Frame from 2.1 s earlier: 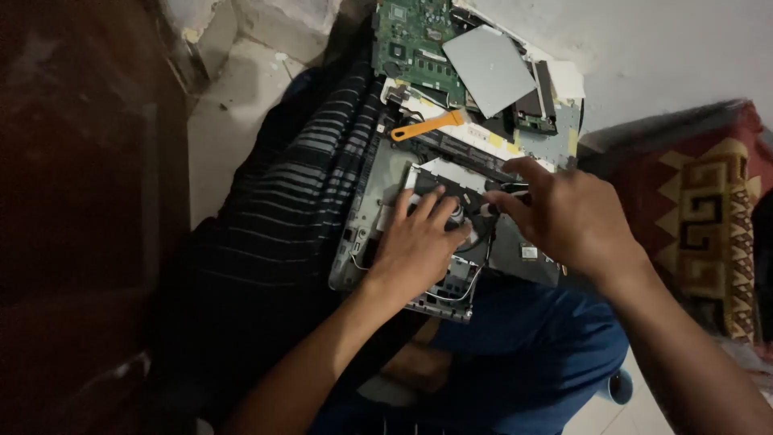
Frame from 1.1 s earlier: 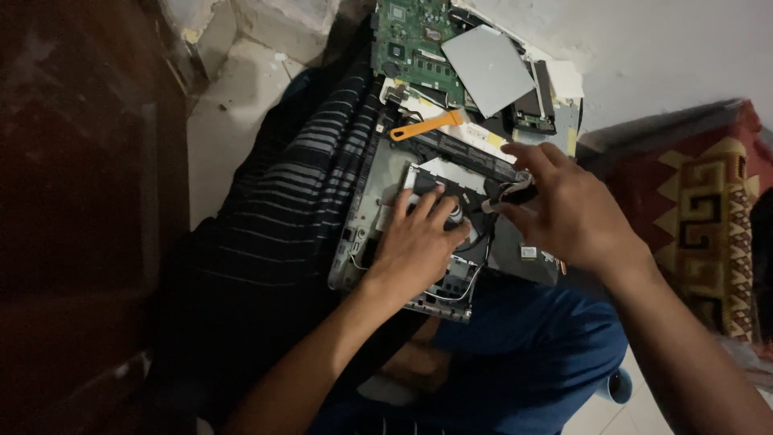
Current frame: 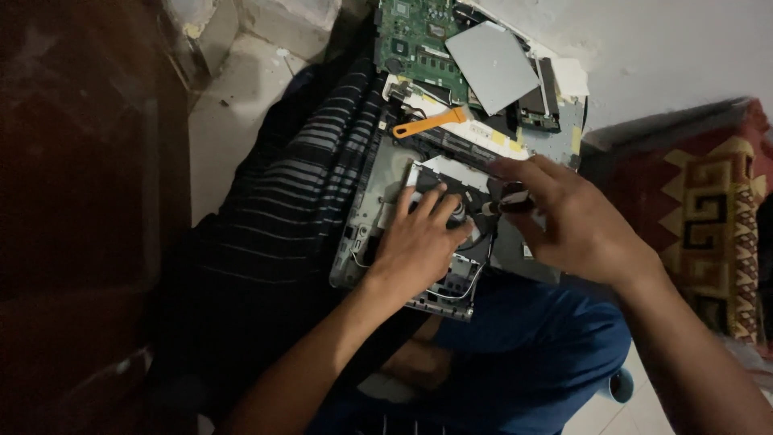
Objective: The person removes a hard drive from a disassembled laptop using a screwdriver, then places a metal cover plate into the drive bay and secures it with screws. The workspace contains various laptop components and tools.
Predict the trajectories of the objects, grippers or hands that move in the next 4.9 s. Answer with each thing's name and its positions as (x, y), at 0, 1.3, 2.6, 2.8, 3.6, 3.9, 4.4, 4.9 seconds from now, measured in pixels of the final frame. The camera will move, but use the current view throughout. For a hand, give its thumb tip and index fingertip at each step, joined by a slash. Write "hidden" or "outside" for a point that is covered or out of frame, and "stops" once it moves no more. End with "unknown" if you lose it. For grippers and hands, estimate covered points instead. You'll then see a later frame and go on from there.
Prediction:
black and white screwdriver: (507, 202) (511, 199) (508, 200) (614, 172) (553, 159) (550, 158) stops
left hand: (444, 257)/(473, 228) (464, 238)/(468, 226) (463, 240)/(468, 228) (464, 240)/(470, 227) (513, 218)/(516, 180) (513, 210)/(508, 184) (516, 206)/(506, 187) (426, 183)/(414, 163)
right hand: (514, 216)/(488, 168) (509, 225)/(502, 165) (513, 195)/(522, 175) (619, 167)/(627, 148) (564, 171)/(580, 154) (562, 171)/(573, 154) (598, 209)/(603, 197) (580, 214)/(587, 200)

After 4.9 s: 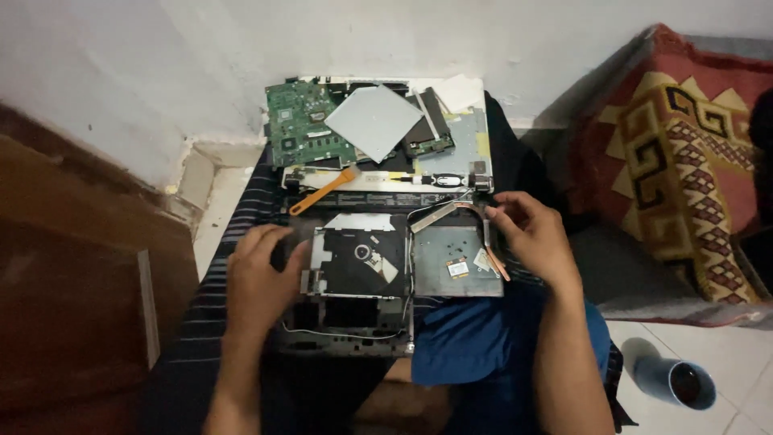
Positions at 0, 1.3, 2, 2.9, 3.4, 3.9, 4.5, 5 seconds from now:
black optical disc drive: (359, 256) (348, 257) (345, 254) (370, 254) (351, 273) (355, 273) (360, 266) (359, 266)
left hand: (305, 245)/(291, 233) (310, 290)/(308, 276) (303, 291)/(302, 283) (295, 260)/(297, 245) (310, 279)/(313, 265) (315, 268)/(304, 295) (322, 262)/(313, 283) (324, 263)/(315, 274)
right hand: (489, 215)/(493, 199) (390, 279)/(395, 257) (397, 283)/(405, 243) (406, 283)/(406, 263) (394, 297)/(397, 259) (391, 295)/(397, 257) (387, 290)/(393, 250) (384, 290)/(391, 250)

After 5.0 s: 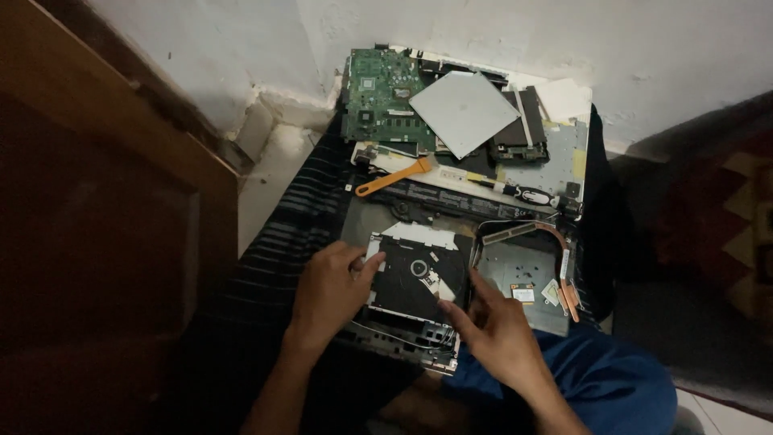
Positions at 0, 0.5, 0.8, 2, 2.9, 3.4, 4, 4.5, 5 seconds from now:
small orange brush: (394, 178) (394, 178) (394, 178) (475, 311) (491, 275) (536, 269) (501, 292) (532, 293) (548, 303)
left hand: (382, 260)/(368, 268) (382, 263)/(370, 263) (372, 251)/(362, 243) (416, 326)/(422, 324) (348, 261)/(348, 255) (349, 259)/(347, 258) (351, 264)/(353, 257) (352, 262)/(354, 256) (390, 260)/(390, 253)
right hand: (443, 307)/(455, 263) (437, 312)/(464, 258) (445, 306)/(467, 257) (457, 314)/(442, 320) (483, 283)/(474, 308) (522, 281)/(528, 285) (500, 320)/(501, 308) (546, 313)/(537, 315) (575, 316)/(555, 308)

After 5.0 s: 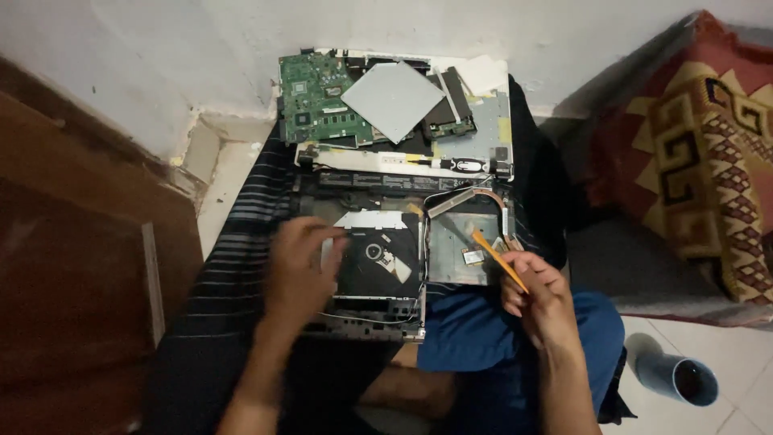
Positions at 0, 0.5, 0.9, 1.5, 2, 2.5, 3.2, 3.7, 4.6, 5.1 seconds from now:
black optical disc drive: (374, 255) (374, 255) (374, 255) (374, 255) (374, 255) (370, 257) (362, 253) (364, 253) (420, 271) (425, 282)
small orange brush: (495, 256) (457, 279) (353, 200) (372, 178) stops
left hand: (341, 242)/(340, 235) (430, 255)/(438, 249) (310, 201)/(309, 193) (344, 180)/(340, 177) (329, 229)/(319, 210) (350, 265)/(328, 239) (337, 255)/(322, 234) (324, 251)/(318, 227) (387, 280)/(387, 257) (368, 281)/(387, 278)
right hand: (518, 262)/(501, 260) (484, 287)/(478, 274) (502, 278)/(492, 269) (483, 283)/(475, 273) (449, 310)/(444, 267) (414, 322)/(420, 265) (408, 320)/(412, 265) (415, 317)/(414, 267) (461, 291)/(466, 306) (475, 282)/(471, 301)

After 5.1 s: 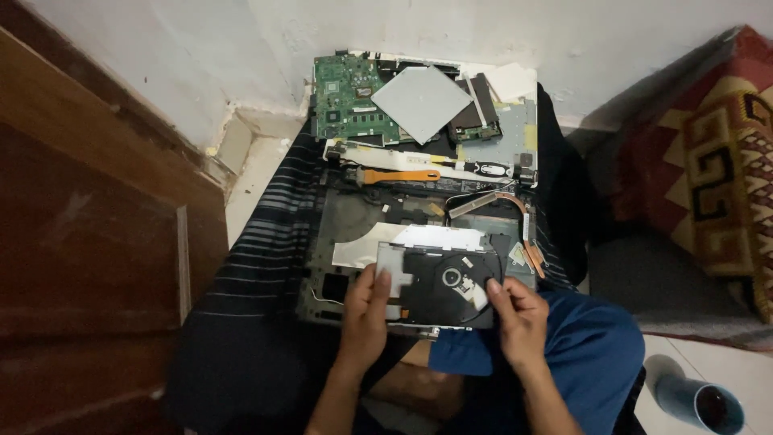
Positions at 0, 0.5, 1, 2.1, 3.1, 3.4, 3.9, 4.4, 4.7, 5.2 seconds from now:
black optical disc drive: (442, 279) (440, 281) (442, 285) (444, 288) (448, 291) (450, 292) (447, 295) (448, 293) (446, 299) (443, 297)
left hand: (387, 274)/(405, 273) (367, 277)/(382, 264) (382, 285)/(400, 273) (372, 288)/(388, 270) (403, 291)/(419, 281) (407, 294)/(421, 277) (411, 297)/(419, 276) (395, 294)/(414, 279) (398, 300)/(413, 275) (385, 299)/(410, 283)
right hand: (492, 284)/(486, 302) (507, 279)/(503, 304) (499, 282)/(500, 303) (518, 280)/(508, 289) (491, 287)/(479, 272) (490, 289)/(480, 267) (484, 293)/(476, 267) (486, 291)/(485, 263) (481, 304)/(498, 266) (488, 299)/(490, 266)

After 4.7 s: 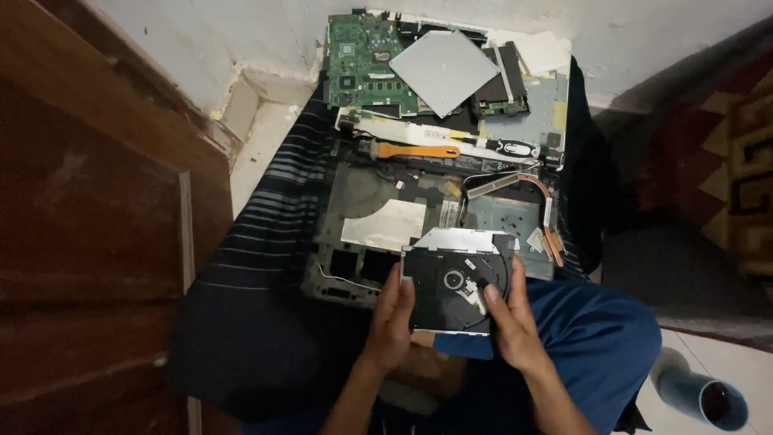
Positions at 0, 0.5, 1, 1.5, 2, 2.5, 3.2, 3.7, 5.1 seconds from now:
black optical disc drive: (455, 282) (452, 279) (451, 281) (454, 281) (447, 283) (444, 277) (433, 294) (443, 293) (417, 308)
left hand: (407, 282)/(422, 255) (393, 279)/(419, 264) (398, 283)/(403, 263) (415, 285)/(430, 265) (400, 279)/(420, 270) (414, 292)/(417, 280) (398, 282)/(411, 281) (412, 284)/(424, 275) (364, 278)/(372, 272)
right hand: (491, 289)/(510, 250) (499, 284)/(502, 250) (493, 285)/(491, 250) (490, 284)/(492, 249) (490, 280)/(502, 298) (487, 284)/(487, 285) (478, 287)/(458, 295) (490, 286)/(470, 291) (480, 308)/(464, 269)

